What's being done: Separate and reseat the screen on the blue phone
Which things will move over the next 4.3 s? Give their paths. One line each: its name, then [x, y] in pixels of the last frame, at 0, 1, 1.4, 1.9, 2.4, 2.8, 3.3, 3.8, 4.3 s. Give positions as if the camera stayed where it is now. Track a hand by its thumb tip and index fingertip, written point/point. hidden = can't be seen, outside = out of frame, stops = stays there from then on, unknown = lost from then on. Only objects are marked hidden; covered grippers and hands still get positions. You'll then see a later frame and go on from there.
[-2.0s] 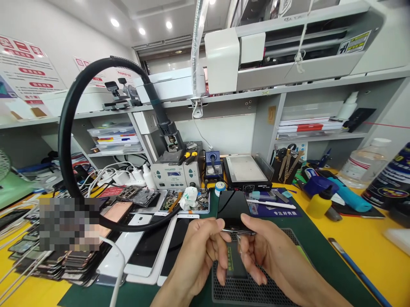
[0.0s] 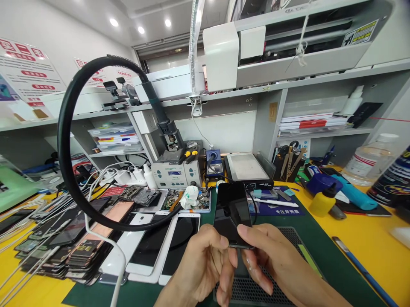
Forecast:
blue phone with black screen: [233, 215] [232, 214] [233, 215] [202, 206] [201, 240] [216, 262] [226, 283] outside outside
thin clear adhesive strip: hidden hidden hidden hidden [231, 234] [267, 218] [271, 231] hidden hidden
left hand: [223, 240]/[236, 264] [227, 247]/[232, 267] [219, 231]/[235, 267] [203, 211]/[207, 210] [205, 247]/[206, 232] [222, 270]/[216, 242] [234, 304]/[240, 278] outside outside
right hand: [237, 224]/[248, 268] [236, 225]/[251, 270] [238, 227]/[252, 272] [253, 214]/[235, 244] [267, 203]/[240, 197] [297, 197]/[286, 200] [291, 223]/[300, 246] [305, 251]/[307, 272] [333, 279]/outside

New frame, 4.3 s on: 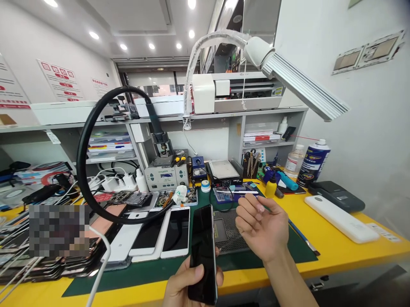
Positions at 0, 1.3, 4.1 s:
blue phone with black screen: [202, 253] [188, 252] [203, 268]
left hand: [205, 263]/[215, 250] [198, 261]/[194, 252] [205, 280]/[214, 271]
right hand: [258, 199]/[264, 214] [257, 227]/[269, 241] [232, 288]/[227, 292]

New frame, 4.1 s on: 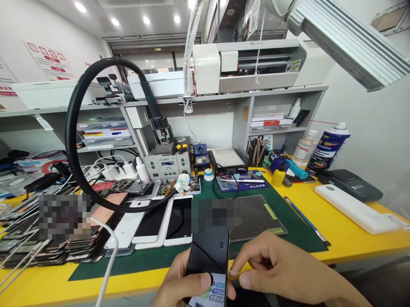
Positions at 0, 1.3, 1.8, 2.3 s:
blue phone with black screen: [209, 260] [200, 235] [192, 229] [193, 237]
left hand: [210, 274]/[220, 262] [209, 241]/[210, 225] [203, 244]/[206, 231] [186, 223]/[206, 214]
right hand: [241, 284]/[235, 286] [224, 261]/[228, 284] unknown

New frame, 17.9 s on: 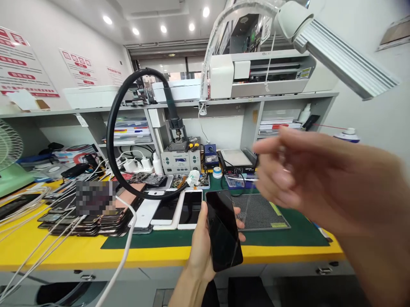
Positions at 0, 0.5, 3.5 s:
blue phone with black screen: [224, 229] [231, 238] [228, 230]
thin clear adhesive strip: hidden [225, 186] [235, 173]
left hand: [207, 202]/[239, 210] [214, 207]/[248, 216] [209, 202]/[239, 210]

